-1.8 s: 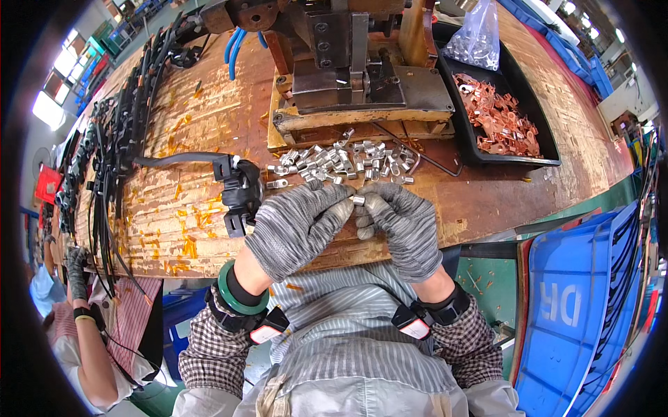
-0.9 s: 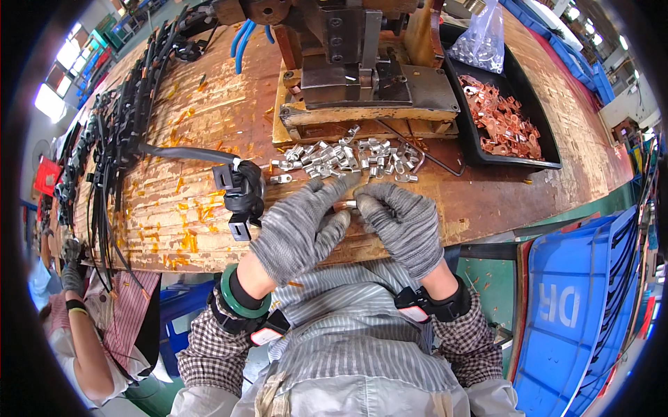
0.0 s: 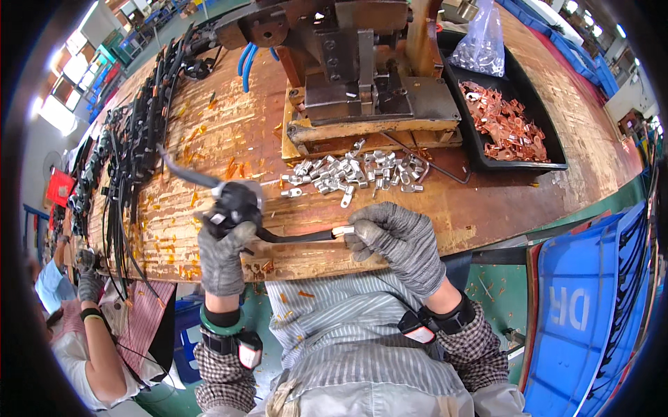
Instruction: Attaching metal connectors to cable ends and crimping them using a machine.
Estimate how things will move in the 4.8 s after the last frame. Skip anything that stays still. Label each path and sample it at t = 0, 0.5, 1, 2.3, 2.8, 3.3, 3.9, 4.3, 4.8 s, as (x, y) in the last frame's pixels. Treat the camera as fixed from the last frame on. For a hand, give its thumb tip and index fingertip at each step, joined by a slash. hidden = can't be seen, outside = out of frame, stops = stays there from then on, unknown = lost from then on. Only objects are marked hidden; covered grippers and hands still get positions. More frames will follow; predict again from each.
black cable assembly with ring core: (236, 206) (205, 118) (228, 92) (216, 104) (216, 106) (231, 148) (189, 193) (192, 185) (228, 253)
silver cable lug: (342, 230) (362, 127) (360, 101) (340, 113) hidden hidden hidden hidden hidden
left hand: (250, 218)/(238, 204) (231, 146)/(204, 90) (252, 118)/(224, 80) (232, 126)/(219, 99) (231, 126)/(222, 100) (251, 199)/(231, 134) (179, 253)/(202, 158) (224, 214)/(196, 159) (242, 283)/(225, 245)
right hand: (363, 228)/(353, 220) (379, 123)/(374, 113) (381, 103)/(378, 94) (392, 82)/(393, 83) (426, 69)/(425, 71) (349, 174)/(358, 140) (337, 242)/(337, 219) (393, 219)/(389, 190) (300, 263)/(300, 242)

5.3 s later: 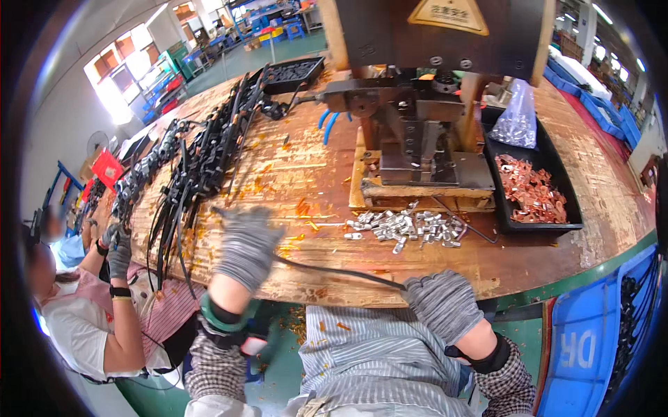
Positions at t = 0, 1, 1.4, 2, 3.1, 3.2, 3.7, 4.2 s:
black cable assembly with ring core: (254, 238) (263, 231) (264, 227) (275, 230) (267, 235) (266, 229) (256, 230) (219, 168)
copper ring terminal: hidden hidden hidden hidden (439, 256) (447, 259) (443, 274) (455, 222)
left hand: (273, 247)/(279, 230) (413, 284)/(414, 271) (420, 275)/(426, 259) (446, 258)/(450, 242) (413, 261)/(425, 230) (368, 247)/(360, 219) (251, 232)/(250, 235) (196, 194)/(206, 161)
right hand: (412, 297)/(418, 290) (425, 282)/(429, 275) (461, 256)/(458, 242) (549, 167)/(547, 163) (453, 255)/(444, 250) (457, 256)/(450, 251) (454, 270)/(448, 265) (464, 223)/(457, 214)

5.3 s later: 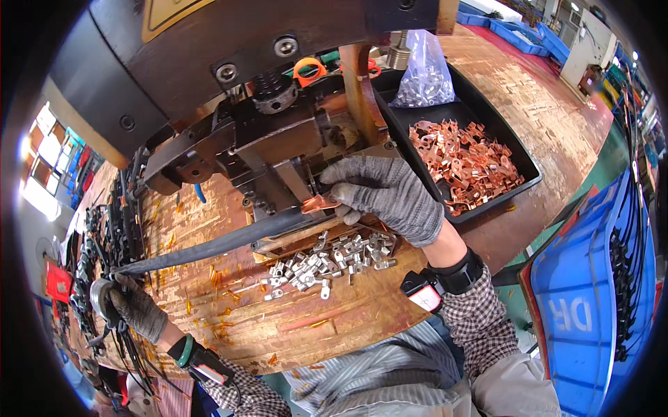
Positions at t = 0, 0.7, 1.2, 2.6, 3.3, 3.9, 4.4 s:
black cable assembly with ring core: (106, 299) (109, 297) (106, 295) (243, 322) (235, 355) hidden hidden
copper ring terminal: (316, 203) (312, 185) (300, 184) hidden (558, 371) hidden hidden
left hand: (112, 293)/(106, 281) (114, 287)/(108, 277) (111, 288)/(108, 278) (255, 199)/(259, 174) (533, 362)/(548, 308) (407, 411)/(426, 369) (294, 354)/(306, 326)
right hand: (341, 190)/(329, 177) (331, 175)/(326, 169) (365, 145)/(360, 141) (339, 337)/(332, 331) (354, 346)/(343, 286) unknown

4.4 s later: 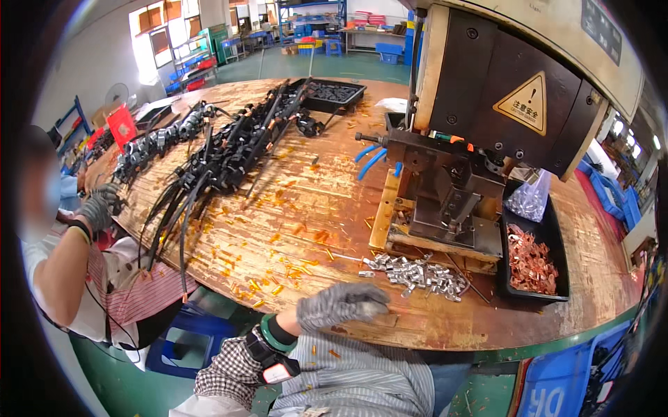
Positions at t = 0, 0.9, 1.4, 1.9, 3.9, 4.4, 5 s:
black cable assembly with ring core: (308, 126) (296, 132) (356, 198) (387, 215) (299, 236) (307, 229) (259, 238)
left hand: (379, 312)/(387, 303) (294, 178)/(292, 178) (353, 350)/(345, 312) (341, 255)/(335, 220) (412, 338)/(416, 323) (416, 294)/(426, 283) (425, 289)/(422, 280)
right hand: (602, 193)/(604, 185) (429, 354)/(440, 333) (350, 311)/(340, 306) (395, 348)/(388, 335) (423, 329)/(422, 327) (513, 259)/(513, 240) (519, 258)/(524, 250)

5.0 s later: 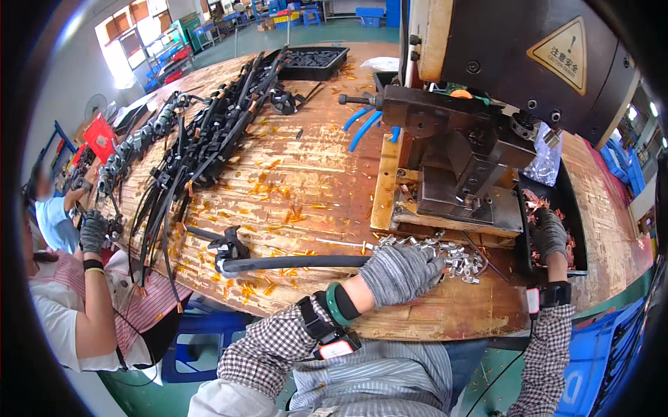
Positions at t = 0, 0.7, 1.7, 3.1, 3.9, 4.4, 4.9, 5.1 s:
black cable assembly with ring core: (230, 250) (229, 251) (256, 255) (280, 258) (301, 264) (306, 263) (256, 253) (265, 243)
copper ring terminal: hidden hidden (455, 270) (467, 219) (470, 194) (464, 255) (469, 270) (469, 274)
left hand: (436, 275)/(432, 264) (435, 277)/(429, 269) (425, 276)/(437, 257) (395, 224)/(408, 204) (379, 193)/(388, 176) (392, 262)/(402, 239) (248, 264)/(216, 248) (233, 233)/(238, 227)
right hand: (533, 228)/(537, 218) (561, 208)/(564, 200) (464, 276)/(462, 268) (481, 225)/(476, 216) (484, 188)/(477, 182) (475, 258)/(469, 249) (479, 271)/(475, 263) (482, 274)/(479, 265)

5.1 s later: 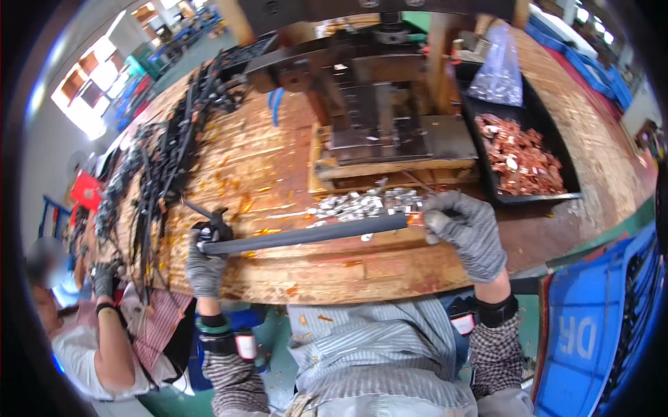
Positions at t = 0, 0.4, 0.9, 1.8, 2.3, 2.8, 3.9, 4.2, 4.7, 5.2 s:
black cable assembly with ring core: (213, 232) (211, 187) (209, 184) (226, 164) (228, 162) (313, 141) (212, 186) (183, 258) (267, 267) (276, 253)
copper ring terminal: (415, 219) (373, 208) (378, 195) (388, 145) (388, 129) (378, 132) hidden (58, 139) (81, 162) (179, 172)
left hand: (205, 233)/(208, 226) (206, 193)/(200, 179) (320, 208)/(301, 193) (312, 164)/(290, 171) (305, 148)/(288, 158) (299, 148)/(295, 150) (110, 152)/(110, 152) unknown
right hand: (431, 216)/(427, 207) (393, 205)/(387, 201) (397, 193)/(391, 186) (414, 137)/(403, 131) (402, 120)/(396, 115) (419, 115)/(418, 112) (472, 178)/(469, 174) (328, 293)/(329, 231) (327, 312)/(331, 296) (319, 294)/(323, 280)

